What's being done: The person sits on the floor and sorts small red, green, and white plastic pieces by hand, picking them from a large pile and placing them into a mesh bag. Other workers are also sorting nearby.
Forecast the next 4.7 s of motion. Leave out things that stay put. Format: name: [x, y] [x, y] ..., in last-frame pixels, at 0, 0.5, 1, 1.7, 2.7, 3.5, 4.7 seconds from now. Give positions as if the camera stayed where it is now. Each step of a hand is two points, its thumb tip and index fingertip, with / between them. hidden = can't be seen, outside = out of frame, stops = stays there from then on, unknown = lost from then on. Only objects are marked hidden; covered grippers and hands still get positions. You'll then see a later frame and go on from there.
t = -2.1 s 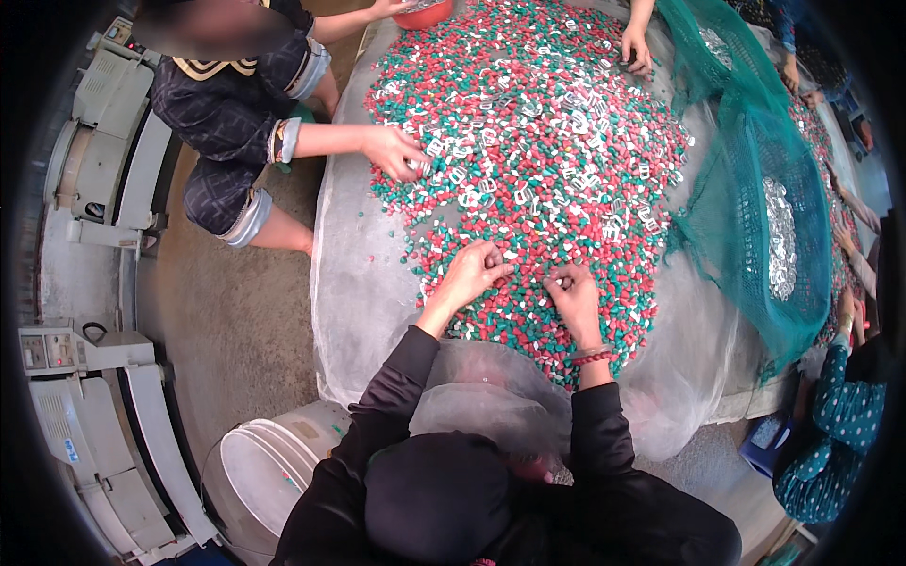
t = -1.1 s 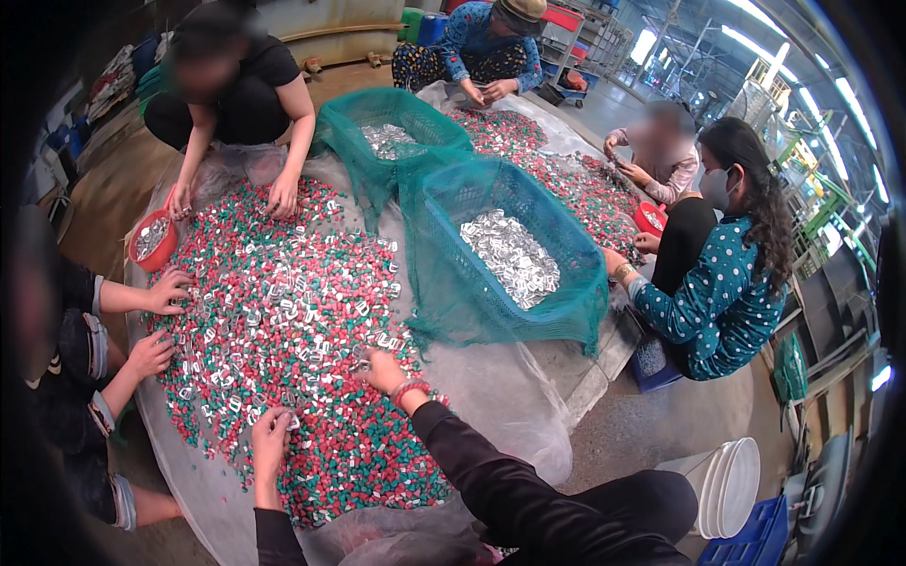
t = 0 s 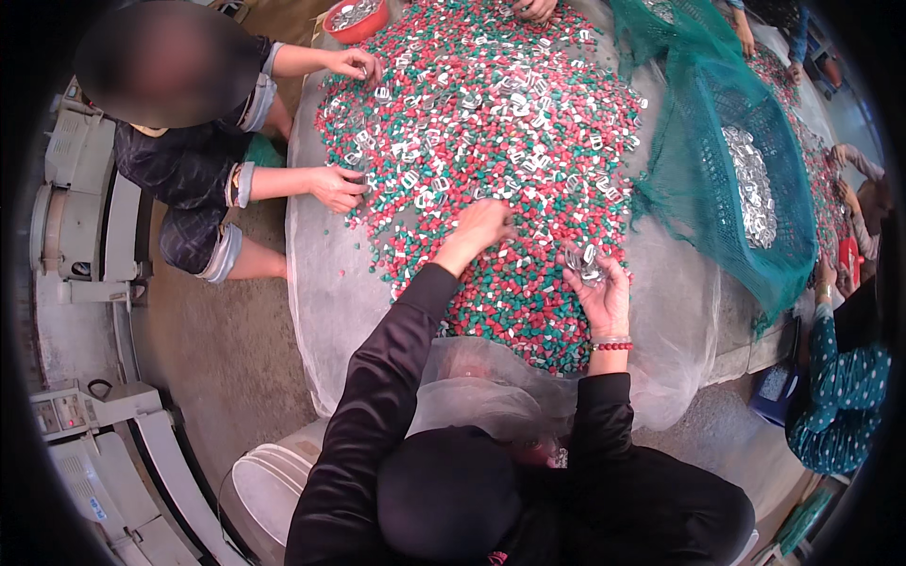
bunch of silver metal buckles: [583, 263] [576, 264] [582, 280] [535, 284] hidden [449, 199] [451, 221]
left hand: [511, 237]/[507, 230] [544, 238]/[529, 230] [513, 241]/[497, 242] [544, 271]/[543, 265] [486, 206]/[484, 204] [454, 174]/[468, 187] [462, 231]/[470, 222]
right hand: [602, 256]/[588, 247] [603, 258]/[584, 258] [594, 259]/[579, 234] [558, 254]/[532, 244] [632, 169]/[607, 146] [595, 175]/[605, 157] [560, 231]/[559, 208]

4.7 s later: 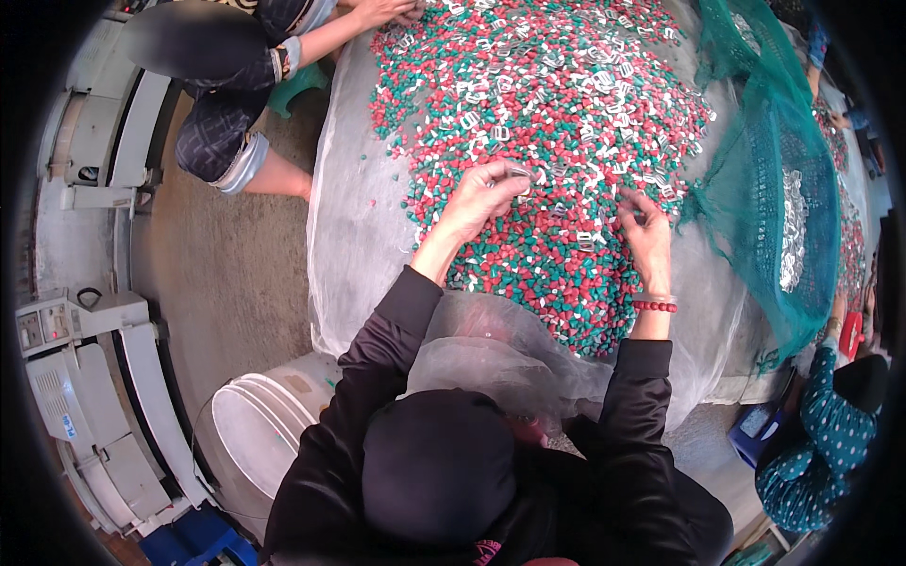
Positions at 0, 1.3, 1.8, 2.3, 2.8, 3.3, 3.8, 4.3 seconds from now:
bunch of silver metal buckles: [512, 173] hidden hidden [511, 172] [506, 177] [501, 182] [511, 188] [482, 200]
small bunch of silver metal buckles: [631, 208] [570, 219] [579, 217] [591, 212] [605, 207] [593, 217] [606, 218] [627, 229]
left hand: [523, 185]/[531, 179] [547, 179]/[552, 158] [531, 167]/[525, 173] [522, 139]/[533, 145] [542, 175]/[545, 168] [522, 194]/[525, 189] [538, 199]/[537, 195] [499, 179]/[497, 186]
right hand: [615, 213]/[617, 190] [567, 225]/[573, 214] [578, 224]/[586, 207] [583, 225]/[589, 207] [612, 195]/[602, 184] [582, 213]/[582, 213] [605, 205]/[603, 203] [633, 218]/[625, 220]

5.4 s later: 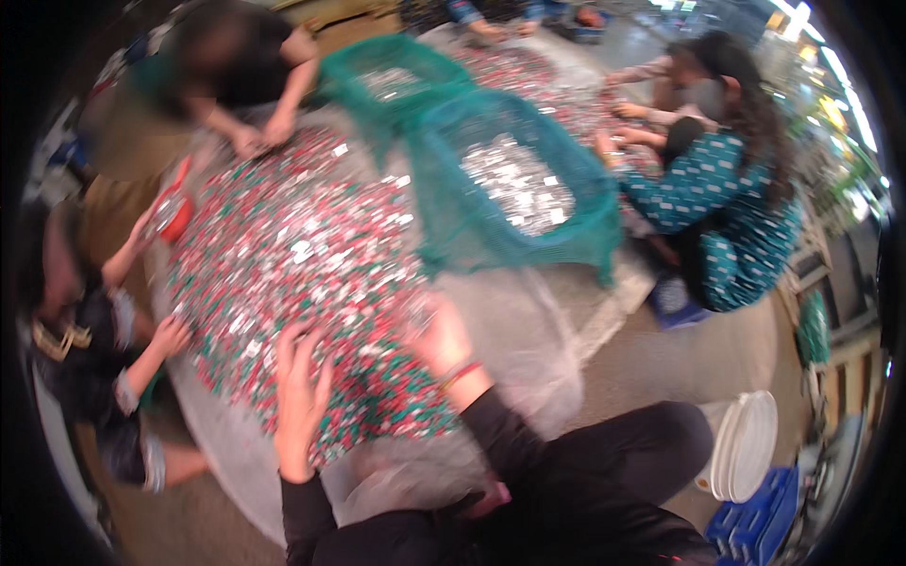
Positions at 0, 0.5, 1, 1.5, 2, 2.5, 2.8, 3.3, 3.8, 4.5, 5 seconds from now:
few silver metal buckles: hidden hidden hidden [357, 331] [355, 345] [353, 359] [351, 368] [366, 306] hidden hidden hidden
silver metal buckle: hidden hidden hidden [321, 387] [336, 378] [330, 367] [330, 370] [308, 380] hidden hidden hidden
left hand: [326, 365]/[321, 336] [321, 334]/[323, 311] [359, 348]/[358, 319] [315, 375]/[309, 349] [325, 377]/[323, 360] [326, 359]/[326, 356] [322, 364]/[321, 356] [296, 368]/[303, 366] [372, 376]/[360, 368] [351, 352]/[348, 345] [296, 363]/[297, 361]
right hand: [433, 294]/[413, 292] [437, 221]/[430, 207] [376, 330]/[361, 311] [356, 342]/[348, 329] [357, 349]/[340, 327] [339, 378]/[333, 366] [345, 366]/[338, 360] [368, 315]/[361, 306] [521, 355]/[521, 324] [390, 271]/[388, 253] [348, 346]/[341, 330]

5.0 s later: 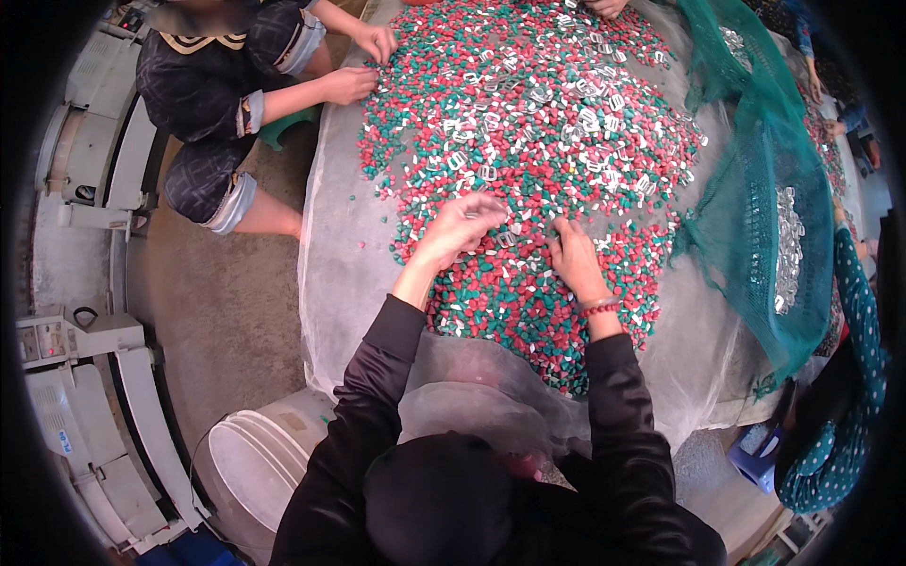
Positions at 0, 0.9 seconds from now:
left hand: [500, 217]/[499, 214] [564, 235]/[566, 234]
right hand: [553, 238]/[559, 218] [628, 256]/[613, 241]

